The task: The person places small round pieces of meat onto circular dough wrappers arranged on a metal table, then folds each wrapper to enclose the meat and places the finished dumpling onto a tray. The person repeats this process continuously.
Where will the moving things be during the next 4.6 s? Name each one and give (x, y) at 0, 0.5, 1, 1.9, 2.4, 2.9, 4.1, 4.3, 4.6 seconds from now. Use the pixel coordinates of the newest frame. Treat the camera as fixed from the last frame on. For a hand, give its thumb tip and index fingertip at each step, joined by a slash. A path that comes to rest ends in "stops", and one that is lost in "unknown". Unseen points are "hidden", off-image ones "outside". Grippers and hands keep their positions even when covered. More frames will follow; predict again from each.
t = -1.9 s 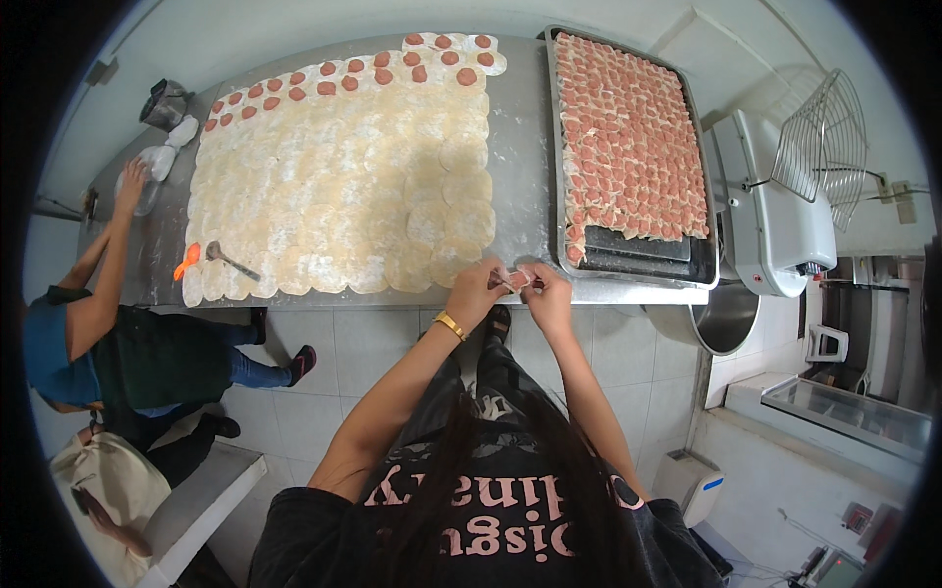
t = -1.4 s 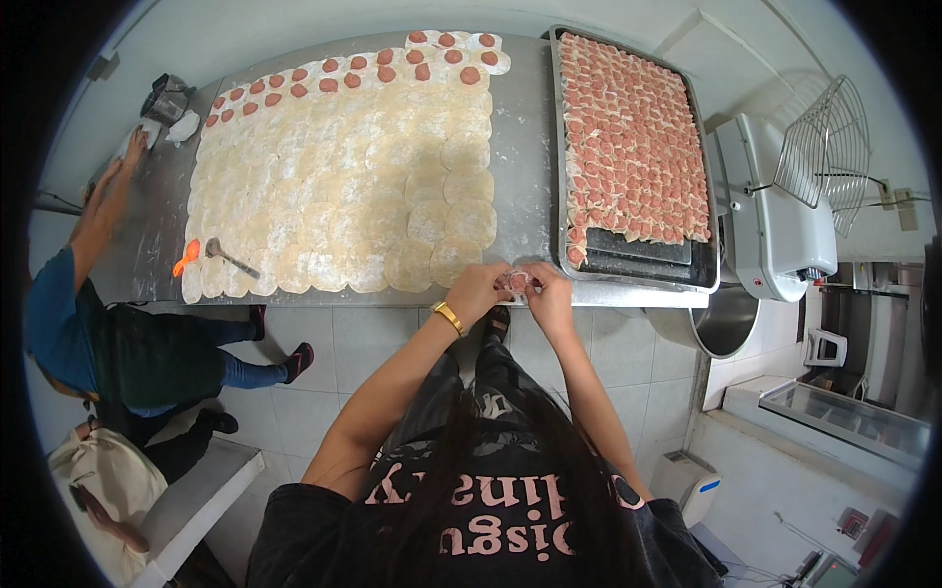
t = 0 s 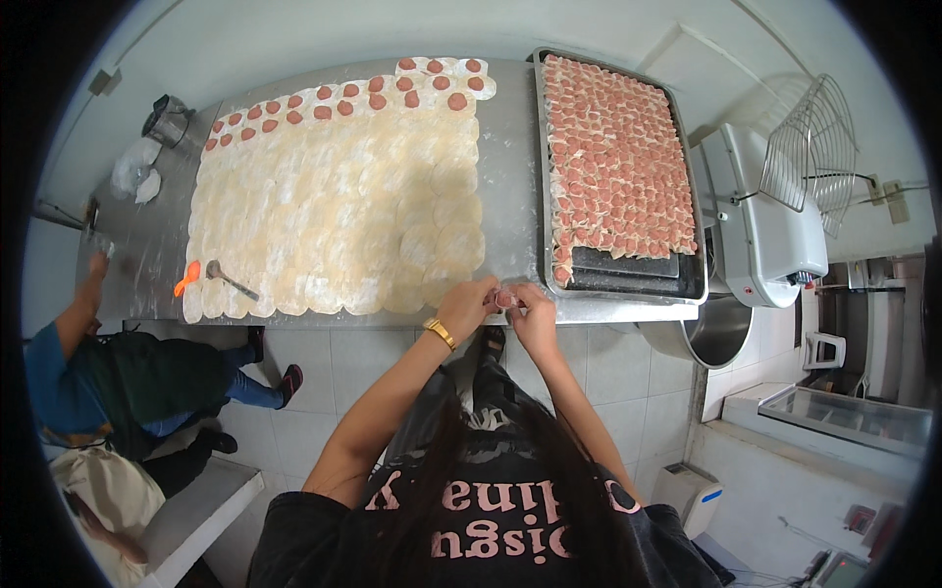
meat dumpling in round wrapper: (503, 298) (579, 278) (664, 260) hidden hidden hidden hidden hidden hidden
meat dumpling in round wrapper: (406, 65) (406, 65) (406, 65) (406, 65) (416, 73) (407, 51) (508, 295) (497, 283) (498, 276)
left hand: (498, 307)/(490, 294) (497, 291)/(502, 271) (489, 279)/(492, 255) (348, 112)/(344, 113) (402, 75)/(399, 73) (391, 45)/(400, 46) (488, 302)/(489, 289) (487, 297)/(483, 290) (489, 295)/(477, 284)
right hand: (513, 312)/(509, 287) (581, 287)/(589, 271) (665, 266)/(672, 256) (676, 290)/(698, 272) (664, 338)/(692, 314) (653, 291)/(676, 267) (516, 296)/(511, 288) (513, 290)/(510, 278) (511, 285)/(509, 273)

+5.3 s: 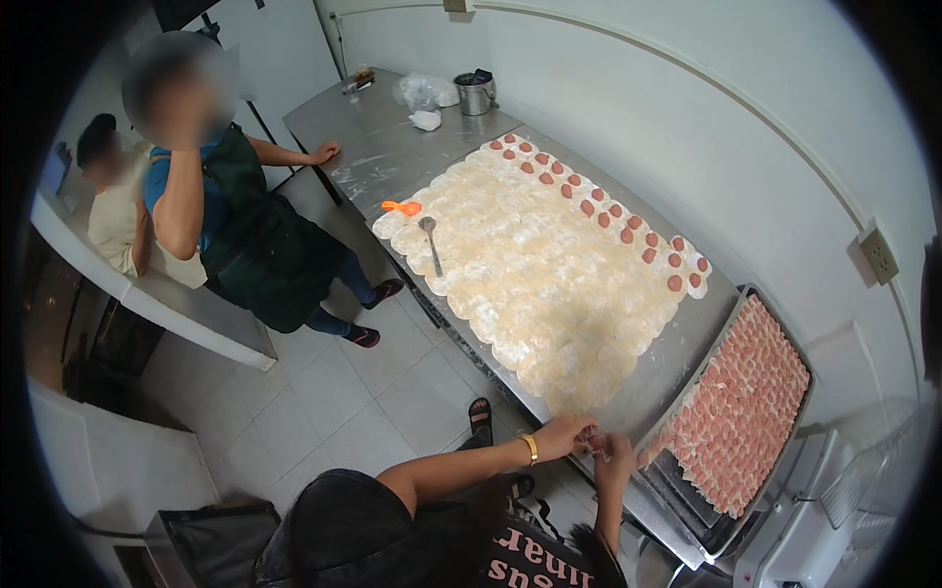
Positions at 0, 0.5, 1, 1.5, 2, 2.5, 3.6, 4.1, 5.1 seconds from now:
meat dumpling in round wrapper: (596, 441) (595, 443) (595, 442) (594, 442) (591, 441) (689, 498) hidden hidden hidden
meat dumpling in round wrapper: (679, 244) (679, 244) (679, 244) (679, 244) (679, 244) (679, 244) (679, 244) (677, 253) (686, 288)
left hand: (588, 447)/(593, 430) (585, 447)/(589, 437) (579, 448)/(584, 435) (578, 446)/(587, 431) (573, 443)/(580, 431) (577, 434)/(591, 421) (569, 367)/(575, 357) (668, 242)/(666, 240) (677, 267)/(684, 278)
right hand: (601, 452)/(605, 437) (600, 450)/(602, 438) (597, 453)/(602, 437) (593, 455)/(598, 437) (588, 452)/(591, 437) (683, 498)/(694, 493) (716, 525)/(730, 525) (661, 564)/(692, 561) (669, 424)/(679, 414)

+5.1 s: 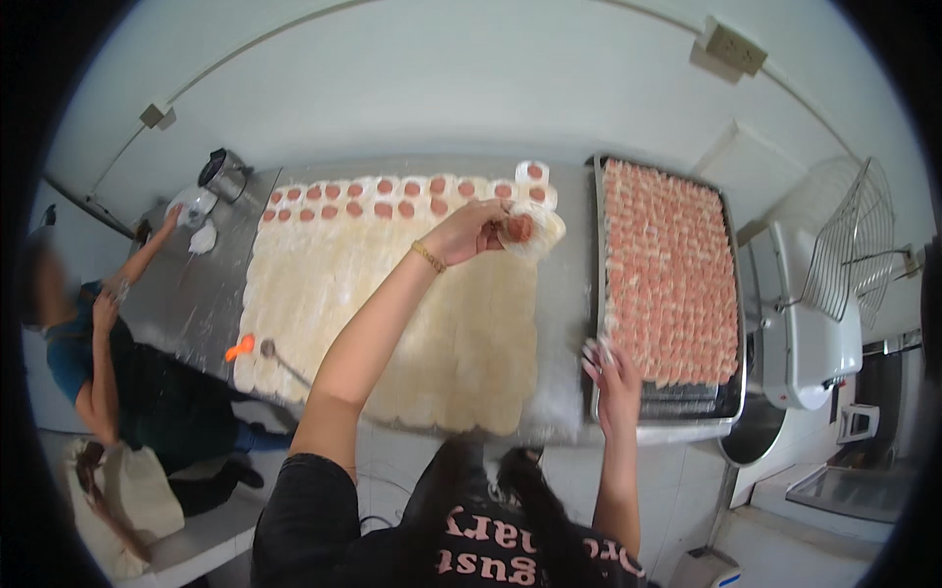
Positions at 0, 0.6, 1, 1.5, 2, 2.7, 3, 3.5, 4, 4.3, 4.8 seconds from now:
meat dumpling in round wrapper: (527, 229) (536, 417) (535, 419) (537, 418) (542, 421) (541, 424) (541, 425) (539, 422) (535, 420) (556, 426) (721, 389)
left hand: (502, 214)/(518, 217) (516, 410)/(519, 400) (525, 427)/(528, 409) (524, 426)/(521, 419) (527, 427)/(525, 423) (540, 436)/(534, 417) (538, 435)/(531, 421) (531, 432)/(527, 418) (527, 429)/(523, 418) (526, 431)/(525, 414) (492, 424)/(495, 408)
right hand: (605, 362)/(607, 343) (549, 418)/(545, 411) (549, 424)/(545, 410) (545, 430)/(546, 411) (551, 429)/(550, 401) (556, 425)/(549, 414) (553, 426)/(545, 412) (552, 426)/(545, 411) (543, 428)/(538, 412) (565, 429)/(568, 418) (724, 392)/(727, 391)

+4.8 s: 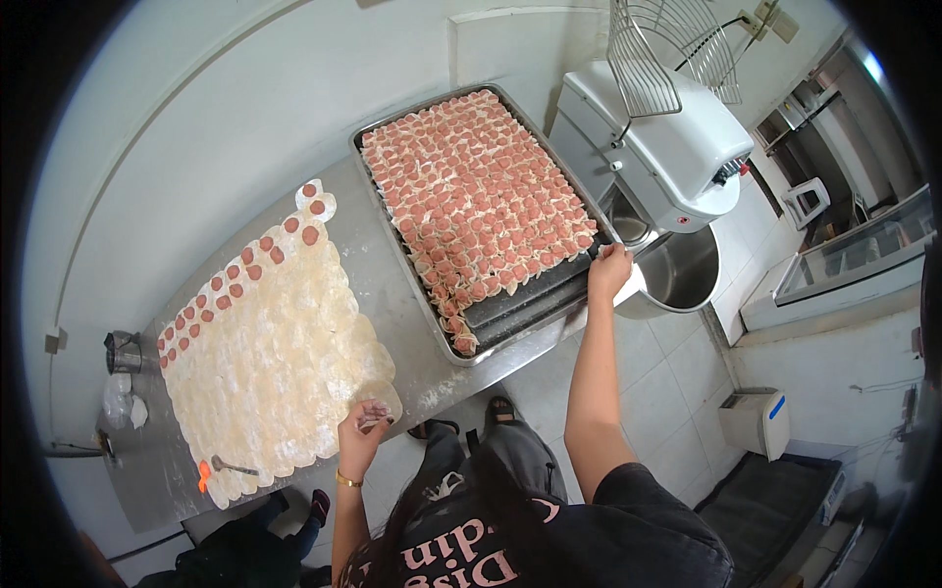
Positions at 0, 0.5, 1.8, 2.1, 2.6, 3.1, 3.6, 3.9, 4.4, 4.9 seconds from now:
meat dumpling in round wrapper: (309, 190) (309, 190) (319, 189) (326, 188) (345, 248) (438, 389) (440, 398) (431, 397) (436, 390) (439, 391)
left hand: (387, 420)/(380, 405) (387, 433)/(380, 417) (309, 197)/(307, 195) (313, 188)/(318, 190) (323, 243)/(339, 232) (418, 388)/(425, 378) (432, 407)/(429, 396) (428, 410)/(419, 402) (435, 405)/(425, 398) (443, 399)/(424, 389)
right hand: (606, 254)/(609, 250) (600, 242)/(609, 235) (554, 382)/(560, 358) (567, 412)/(578, 388) (438, 350)/(440, 329) (456, 385)/(451, 380) (454, 395)/(447, 382) (451, 397)/(444, 385) (447, 387)/(437, 376) (456, 384)/(438, 376)

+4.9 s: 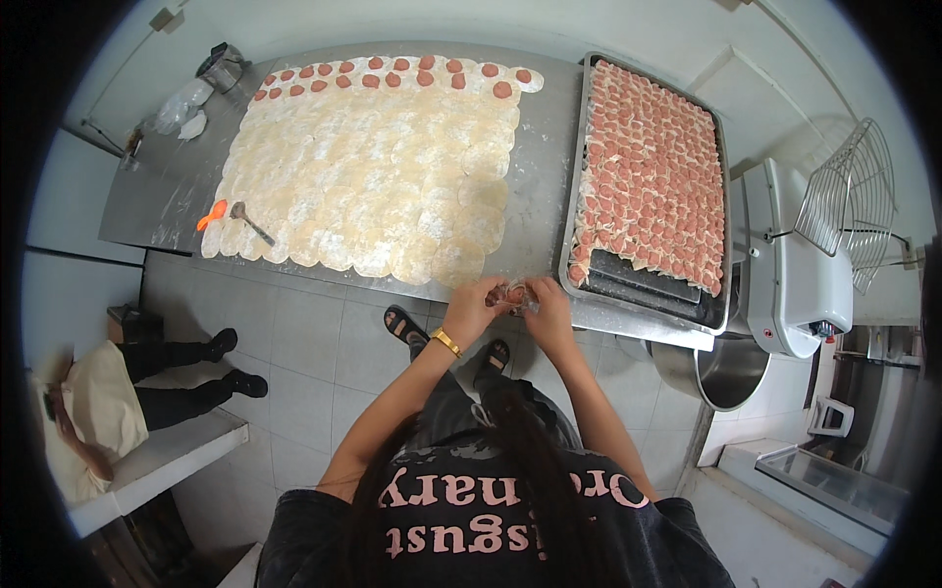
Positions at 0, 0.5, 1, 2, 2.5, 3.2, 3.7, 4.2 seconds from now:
meat dumpling in round wrapper: (515, 295) (514, 294) (513, 290) (605, 258) (598, 261) hidden hidden hidden
left hand: (510, 306)/(502, 285) (509, 305)/(500, 290) (506, 302)/(500, 288) (470, 295)/(472, 272) (436, 286)/(436, 269) (262, 93)/(261, 95) (267, 101)/(262, 99) (269, 96)/(265, 98)
right hand: (531, 302)/(524, 283) (529, 301)/(522, 281) (526, 295)/(521, 272) (603, 270)/(612, 258) (601, 271)/(619, 252) (615, 337)/(641, 320) (579, 354)/(605, 339) (574, 359)/(597, 346)

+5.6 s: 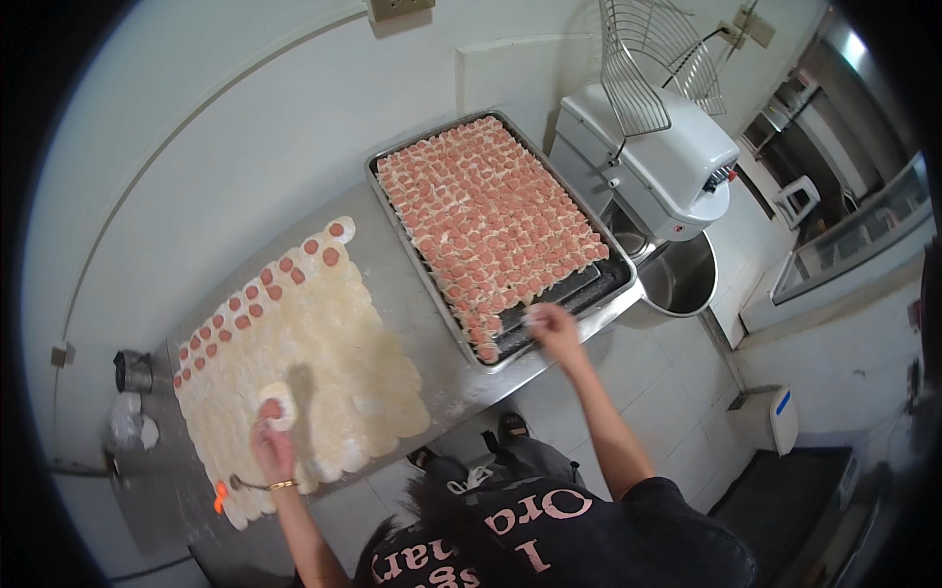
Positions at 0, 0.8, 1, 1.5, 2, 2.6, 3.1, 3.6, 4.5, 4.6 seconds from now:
meat dumpling in round wrapper: (275, 407) (463, 402) (457, 399) (447, 405) (445, 409) (453, 411) (452, 412) (445, 414) (505, 344) (504, 340)
left hand: (261, 420)/(265, 410) (434, 411)/(434, 404) (441, 409)/(438, 393) (441, 406)/(435, 400) (446, 414)/(438, 403) (464, 410)/(446, 394) (465, 410)/(451, 402) (456, 410)/(446, 399) (459, 431)/(449, 416) (459, 429)/(449, 414)
right hand: (530, 328)/(529, 313) (466, 394)/(464, 391) (471, 391)/(462, 387) (465, 395)/(457, 384) (468, 398)/(458, 387) (475, 393)/(462, 387) (476, 395)/(459, 386) (467, 398)/(454, 394) (515, 340)/(509, 326) (514, 338)/(508, 325)

